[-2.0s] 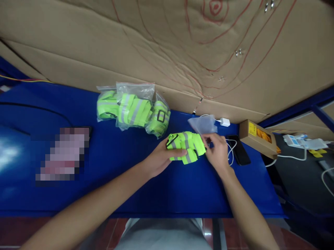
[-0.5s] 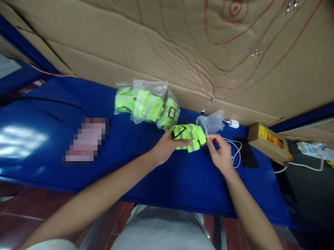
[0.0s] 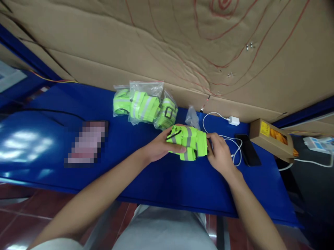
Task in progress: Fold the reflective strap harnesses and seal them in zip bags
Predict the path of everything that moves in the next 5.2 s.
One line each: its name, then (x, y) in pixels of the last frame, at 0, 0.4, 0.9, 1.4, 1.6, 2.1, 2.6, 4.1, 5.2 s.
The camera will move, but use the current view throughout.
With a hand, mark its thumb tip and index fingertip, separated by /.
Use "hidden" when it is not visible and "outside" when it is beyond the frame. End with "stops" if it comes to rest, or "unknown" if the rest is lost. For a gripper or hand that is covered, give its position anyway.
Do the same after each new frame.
neon yellow reflective strap harness: (188, 142) (190, 145) (192, 148) (191, 143) (188, 141) (183, 134) (183, 132) (190, 138) (187, 137)
clear plastic zip bag: (194, 121) (198, 123) (198, 126) (208, 119) (205, 120) (203, 121) (205, 120) (205, 137) (205, 137)
left hand: (187, 151)/(188, 130) (188, 156)/(191, 133) (190, 159)/(193, 136) (193, 151)/(190, 134) (189, 147)/(190, 134) (188, 138)/(181, 127) (189, 138)/(177, 124) (195, 147)/(188, 128) (189, 144)/(184, 127)
right hand: (207, 140)/(203, 141) (207, 141)/(200, 139) (207, 140)/(202, 138) (210, 137)/(206, 137) (207, 139)/(204, 138) (201, 145)/(196, 142) (197, 148)/(194, 145) (194, 146)/(190, 138) (195, 156)/(192, 150)

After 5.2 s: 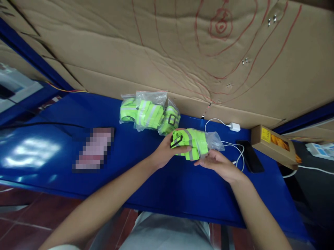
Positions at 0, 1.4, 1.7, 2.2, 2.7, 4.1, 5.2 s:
neon yellow reflective strap harness: (189, 143) (187, 140) (187, 139) (192, 142) (193, 144) (197, 142) (196, 150)
clear plastic zip bag: (207, 143) (199, 138) (199, 139) (207, 140) (207, 141) (205, 139) (203, 142)
left hand: (192, 150)/(187, 134) (191, 141)/(186, 133) (191, 142)/(183, 135) (194, 147)/(186, 136) (197, 152)/(188, 139) (194, 148)/(194, 135) (195, 150)/(193, 135)
right hand: (198, 162)/(194, 156) (202, 150)/(203, 152) (195, 156)/(195, 160) (199, 151)/(191, 143) (206, 145)/(195, 140) (198, 147)/(192, 144) (188, 158)/(188, 143)

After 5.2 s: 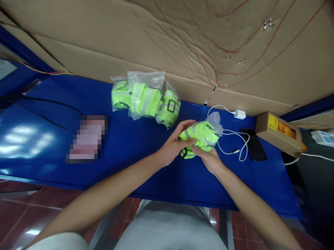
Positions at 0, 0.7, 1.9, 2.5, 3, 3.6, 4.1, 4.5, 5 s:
neon yellow reflective strap harness: (199, 139) (199, 135) (193, 132) (190, 135) (192, 133) (191, 138) (195, 147) (189, 147) (178, 145)
clear plastic zip bag: (207, 131) (206, 119) (185, 117) (175, 121) (180, 123) (181, 136) (192, 144) (181, 143) (179, 147)
left hand: (198, 140)/(195, 123) (193, 130)/(191, 123) (190, 129)/(197, 126) (196, 135)/(195, 121) (203, 145)/(203, 135) (209, 153)/(211, 143) (196, 160)/(206, 130) (191, 153)/(198, 142) (190, 155)/(199, 147)
right hand: (191, 148)/(189, 132) (193, 140)/(194, 132) (195, 144)/(200, 128) (194, 148)/(204, 129) (198, 144)/(206, 137) (201, 141)/(206, 139) (207, 158)/(206, 152) (195, 157)/(190, 156) (182, 185)/(183, 163)

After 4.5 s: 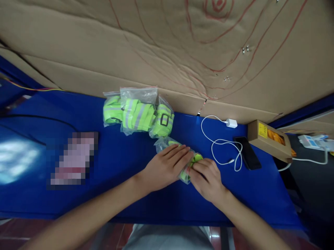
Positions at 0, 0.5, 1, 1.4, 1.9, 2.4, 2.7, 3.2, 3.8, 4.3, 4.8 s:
neon yellow reflective strap harness: (184, 162) (172, 161) (175, 161) (188, 175) (178, 184) (182, 179) (178, 180) (175, 178) (179, 183) (182, 187) (182, 184)
clear plastic zip bag: (175, 158) (173, 163) (178, 162) (188, 173) (179, 179) (183, 176) (179, 178) (176, 174) (180, 180) (182, 184) (182, 181)
left hand: (186, 168)/(193, 156) (185, 171)/(193, 161) (189, 169)/(199, 159) (196, 172)/(196, 159) (184, 166)/(192, 160) (181, 160)/(188, 158) (177, 156)/(183, 161) (175, 150)/(179, 158) (175, 159)/(181, 165) (180, 164)/(187, 166) (180, 157)/(185, 163)
right hand: (190, 173)/(184, 173) (177, 206)/(178, 180) (178, 198)/(180, 175) (200, 184)/(205, 167) (200, 169)/(199, 170) (202, 168)/(201, 160) (198, 167)/(202, 174) (198, 166)/(199, 169) (198, 170)/(200, 172) (197, 177)/(198, 175) (197, 172)/(200, 176)

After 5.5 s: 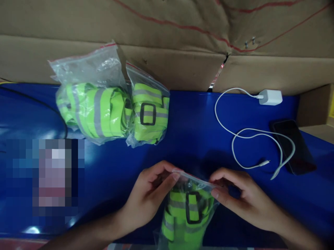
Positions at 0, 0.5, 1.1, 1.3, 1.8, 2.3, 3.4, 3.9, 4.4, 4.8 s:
neon yellow reflective strap harness: (188, 216) (187, 218) (186, 222) (186, 223) (188, 226) (192, 230) (196, 232) (197, 231) (198, 232) (199, 239)
clear plastic zip bag: (188, 210) (187, 213) (186, 218) (186, 219) (189, 220) (193, 225) (196, 227) (196, 227) (198, 227) (198, 234)
left hand: (179, 172)/(181, 178) (185, 180)/(185, 182) (191, 187)/(192, 190) (191, 189)/(193, 189) (192, 187)/(193, 189) (194, 192)/(197, 194) (198, 201)/(201, 202) (194, 202)/(197, 202) (193, 201)/(200, 202) (193, 197)/(199, 193)
right hand: (211, 191)/(212, 191) (209, 192)/(212, 196) (206, 195)/(206, 198) (206, 196)/(206, 198) (208, 197)/(214, 202) (213, 200)/(214, 201) (203, 201)/(205, 203) (202, 203)/(201, 202) (207, 202)/(204, 203) (207, 191)/(205, 190)

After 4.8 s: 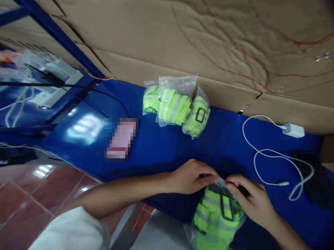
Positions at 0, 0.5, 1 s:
neon yellow reflective strap harness: (218, 219) (222, 210) (220, 208)
clear plastic zip bag: (217, 215) (221, 207) (219, 205)
left hand: (219, 182)/(222, 183) (191, 155)/(193, 141) (134, 139)/(130, 128)
right hand: (228, 185)/(225, 186) (235, 176)/(234, 179) (234, 175)/(232, 176)

